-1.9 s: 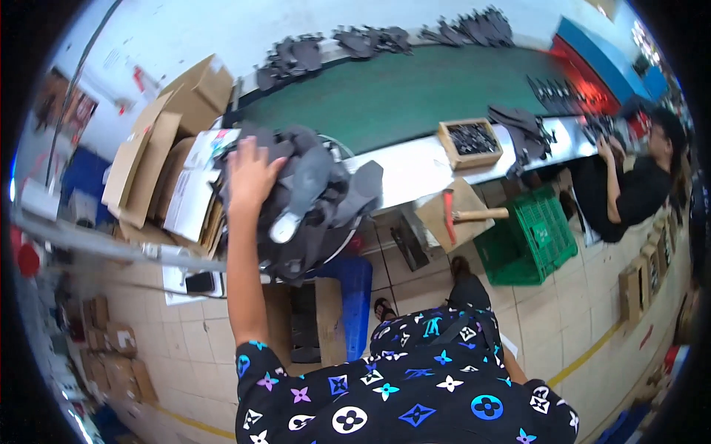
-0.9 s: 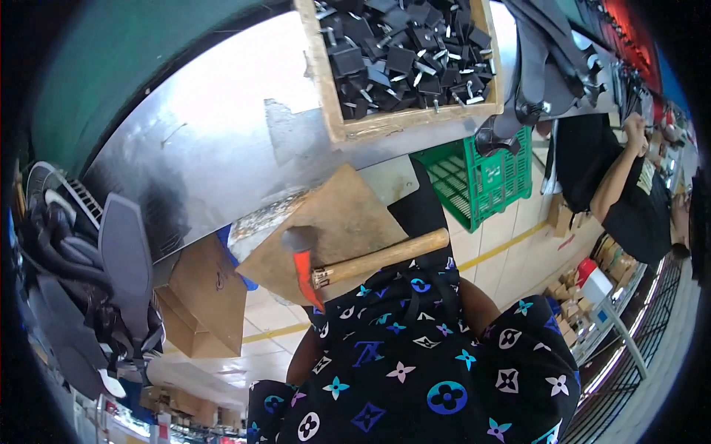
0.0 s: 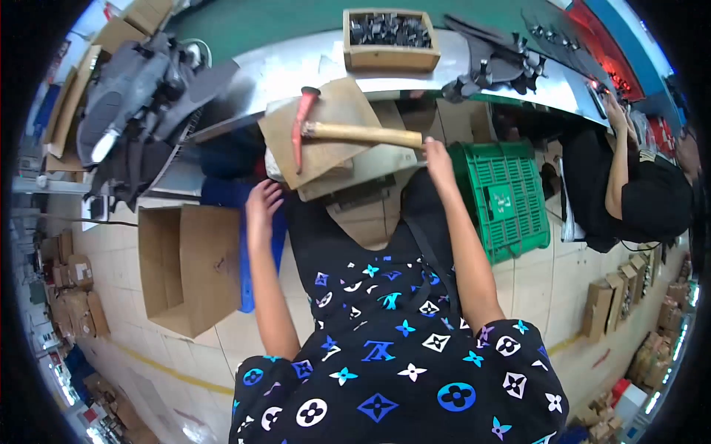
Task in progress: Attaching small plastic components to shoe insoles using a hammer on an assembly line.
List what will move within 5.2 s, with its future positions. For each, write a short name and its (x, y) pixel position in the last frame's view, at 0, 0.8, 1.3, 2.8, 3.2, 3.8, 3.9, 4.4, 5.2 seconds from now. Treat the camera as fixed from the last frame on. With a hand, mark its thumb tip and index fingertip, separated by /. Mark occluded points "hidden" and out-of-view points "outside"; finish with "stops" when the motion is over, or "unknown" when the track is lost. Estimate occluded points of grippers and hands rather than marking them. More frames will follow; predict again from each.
red-headed hammer with wooden handle: (347, 132) (347, 132) (347, 132) (347, 132) (347, 132) (347, 132) (347, 132) (412, 118) (419, 133)
square brown pad: (322, 130) (352, 158) (355, 151) (388, 117) (398, 118) (398, 118) (398, 118) (375, 119) (378, 123)
gray square-topped work stool: (355, 152) (372, 166) (371, 160) stops
dark gray heeled sole: hidden hidden hidden hidden (519, 44) (547, 36) (566, 14) (282, 155) (304, 208)
left hand: (266, 180)/(273, 175) (302, 186)/(303, 171) (292, 179)/(293, 159) (304, 144)/(300, 121) (282, 190)/(281, 173) (301, 111)/(295, 84) (350, 93)/(328, 50) (277, 147)/(271, 107) (317, 200)/(322, 195)
right hand: (438, 142)/(429, 147) (433, 161)/(425, 174) (433, 166)/(421, 172) (437, 261)/(439, 259) (445, 254)/(440, 253) (574, 15)/(568, 30) outside/(568, 2) (394, 198)/(362, 130) (395, 178)/(377, 144)

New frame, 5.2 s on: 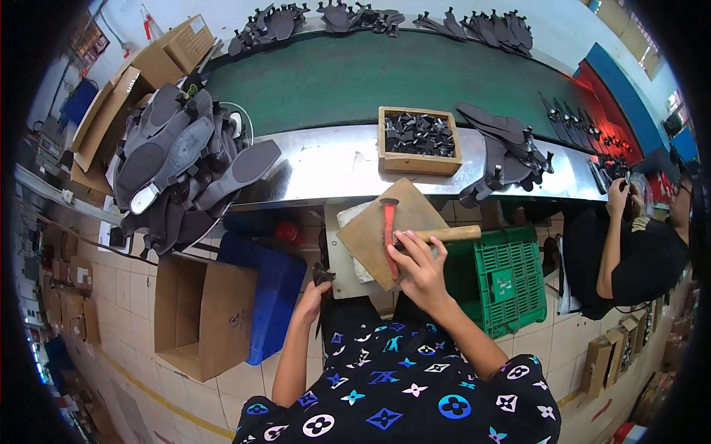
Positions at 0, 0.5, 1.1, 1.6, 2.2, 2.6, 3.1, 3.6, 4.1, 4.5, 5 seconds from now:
red-headed hammer with wooden handle: (424, 236) (402, 239) (455, 220) (418, 206) (404, 213) (488, 253) (517, 284) (512, 251) (487, 199) (422, 190) (385, 202)
square brown pad: (391, 231) (381, 235) (381, 235) (380, 234) (367, 245) stops
dark gray heeled sole: (321, 289) (320, 282) (334, 277) (351, 288) (287, 282) (383, 278) (392, 275) (392, 275) (392, 275) (379, 273) (393, 273)
small black heel tip: hidden hidden hidden hidden hidden hidden hidden hidden (433, 196) (399, 211) (392, 211)
left hand: (334, 284)/(338, 278) (331, 283)/(333, 281) (340, 282)/(329, 244) (362, 283)/(343, 263) (300, 285)/(287, 263) (374, 228)/(351, 200) (413, 119)/(409, 111) (410, 126)/(406, 123) (424, 203)/(420, 205) (375, 222)/(365, 207) (385, 221)/(378, 207)
right hand: (403, 273)/(389, 248) (405, 263)/(405, 220) (438, 238)/(446, 246) (419, 232)/(422, 214) (408, 240)/(415, 224) (462, 265)/(468, 252) (495, 278)/(494, 285) (491, 249)/(486, 254) (451, 214)/(449, 200) (407, 220)/(404, 204) (392, 219)/(385, 206)

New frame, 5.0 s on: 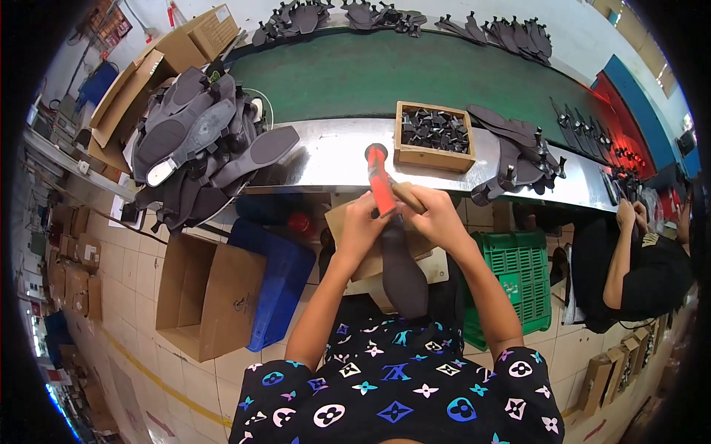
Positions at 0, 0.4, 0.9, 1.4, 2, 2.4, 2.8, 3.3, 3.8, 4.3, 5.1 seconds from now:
red-headed hammer with wooden handle: (398, 191) (388, 203) (421, 216) (456, 216) (408, 220) (407, 249) stops
dark gray heeled sole: (400, 264) (402, 264) (402, 261) (400, 261) (408, 323) (412, 345) (414, 355) (451, 298) (305, 161) stops
gray square-toed sole: (259, 154) (259, 154) (259, 154) (259, 154) (259, 154) (259, 154) (259, 154) (259, 154) (259, 154) (252, 129) (250, 136)
small black heel tip: (404, 200) (399, 201) (394, 202) (390, 207) (408, 270) (426, 297) (431, 304) (483, 239) (330, 117) (319, 115) (319, 115)
left hand: (396, 212)/(390, 197) (388, 211)/(379, 196) (392, 215)/(396, 203) (392, 225)/(368, 173) (407, 290)/(397, 291) (423, 319)/(437, 330) (427, 325)/(436, 343) (424, 311)/(432, 298) (290, 160)/(286, 155) (267, 134)/(262, 119) (381, 190)/(364, 142)
right hand: (403, 209)/(397, 195) (402, 218)/(394, 199) (426, 246)/(430, 219) (443, 249)/(449, 218) (429, 240)/(426, 213) (436, 289)/(402, 297) (453, 296)/(408, 310) (484, 242)/(477, 227) (499, 237)/(494, 221) (513, 252)/(504, 243) (475, 115)/(477, 120)

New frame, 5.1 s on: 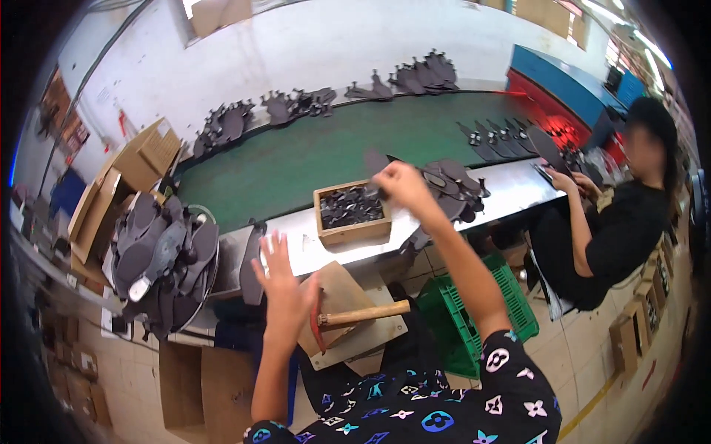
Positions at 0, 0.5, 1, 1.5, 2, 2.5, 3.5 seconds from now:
red-headed hammer with wooden handle: (353, 316) (365, 322) (484, 339) (455, 311) (422, 274) (380, 281) (330, 282)
dark gray heeled sole: (380, 174) (269, 326) (328, 331) (328, 331) (328, 331) (328, 331) (354, 331)
small black heel tip: hidden hidden hidden hidden (358, 274) (337, 285) (319, 287)
left hand: (313, 273)/(284, 237) (257, 302)/(236, 279) (331, 235)/(325, 214) (349, 194)/(350, 179) (349, 283)/(310, 265) (313, 291)/(281, 269) (326, 297)/(317, 289)
right hand: (379, 178)/(385, 181) (395, 325)/(392, 306) (462, 332)/(461, 336) (437, 302)/(434, 307) (382, 278)/(375, 262) (344, 290)/(340, 281) (329, 293)/(322, 279)

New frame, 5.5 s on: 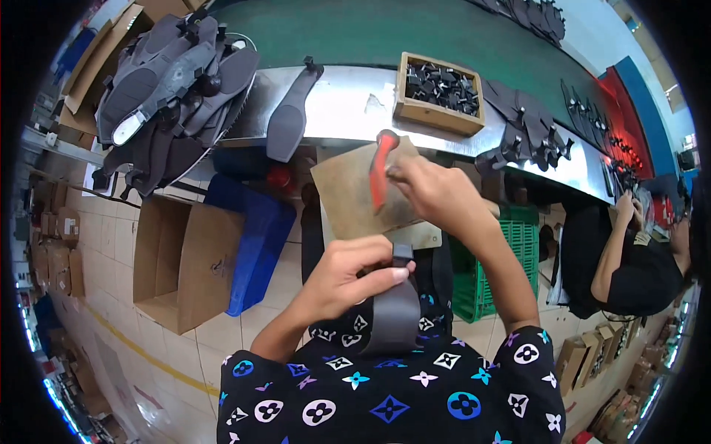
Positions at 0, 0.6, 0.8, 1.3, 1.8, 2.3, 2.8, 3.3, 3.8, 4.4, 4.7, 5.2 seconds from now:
red-headed hammer with wooden handle: (394, 173) (417, 200) (417, 200) (417, 200) (417, 201) (437, 196) (488, 159) (396, 208) (399, 215) stops
dark gray heeled sole: (393, 305) (429, 339) (435, 346) (443, 352) (434, 343) (399, 237) (395, 223) (414, 353) (435, 350) (266, 109) (277, 91) (283, 98)
small black heel tip: (309, 61) (309, 61) (309, 61) (309, 61) (309, 61) (309, 61) (309, 61) (309, 61) (299, 58) (288, 55) stops
small black heel tip: (402, 252) (443, 285) (452, 293) (461, 303) (446, 289) (413, 206) (388, 154) (415, 292) (435, 304) (265, 44) hidden hidden
left hand: (395, 272)/(403, 263) (438, 304)/(449, 317) (444, 314)/(453, 328) (449, 323)/(456, 334) (446, 306)/(449, 316) (384, 177)/(382, 159) (386, 182)/(382, 158) (415, 324)/(407, 326) (430, 331)/(423, 330) (277, 61)/(258, 51) (309, 119)/(292, 105) (429, 171)/(431, 124)
right hand: (407, 191)/(402, 169) (476, 272)/(423, 282) (487, 277)/(434, 294) (499, 285)/(447, 308) (418, 210)/(435, 196) (443, 230)/(446, 213) (468, 208)/(469, 192) (409, 221)/(404, 195) (466, 312)/(409, 294) (499, 199)/(492, 198) (546, 125)/(561, 125) (520, 67)/(530, 69)

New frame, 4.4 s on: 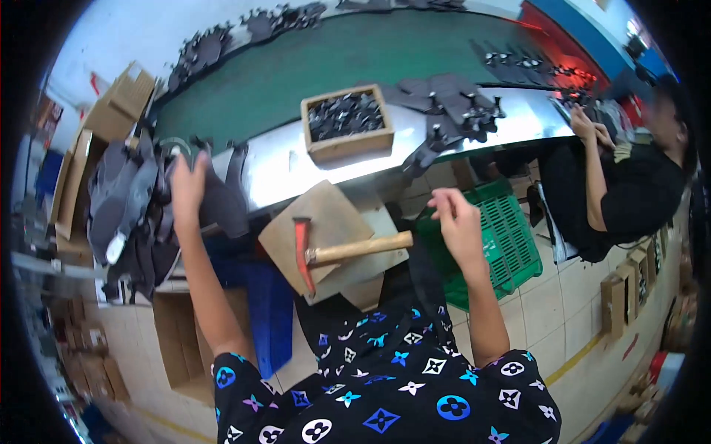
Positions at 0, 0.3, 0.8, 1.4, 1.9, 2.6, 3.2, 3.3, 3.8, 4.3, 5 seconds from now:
red-headed hammer with wooden handle: (344, 251) (344, 251) (344, 251) (338, 253) (466, 251) (455, 263) (483, 260) (477, 249) (374, 171) (340, 157) (321, 203)
dark gray heeled sole: (218, 194) (225, 174) (227, 182) stops
dark gray heeled sole: hidden hidden (399, 43) (234, 290) (319, 268) (326, 263) (324, 274) (324, 274) (324, 274) (333, 260) (349, 264)
gray sole with white heel end: hidden hidden (375, 76) (354, 104) stops
small black heel tip: hidden hidden hidden hidden hidden hidden hidden hidden (329, 220) (309, 197) hidden
left hand: (210, 153)/(195, 147) (259, 188)/(243, 181) (343, 205)/(329, 163) (257, 242)/(224, 230) (306, 214)/(286, 209) (305, 202)/(299, 194) (321, 129)/(322, 125) (319, 120)/(318, 119) (321, 233)/(310, 200) (315, 209)/(305, 193) (323, 217)/(313, 202)
right hand: (440, 196)/(436, 197) (470, 99)/(487, 90) (412, 59)/(422, 55) (320, 263)/(308, 214) (443, 257)/(442, 258) (431, 268)/(430, 263) (453, 265)/(450, 263) (450, 255)/(445, 248) (340, 219)/(338, 216) (318, 201)/(319, 193) (331, 215)/(316, 201)

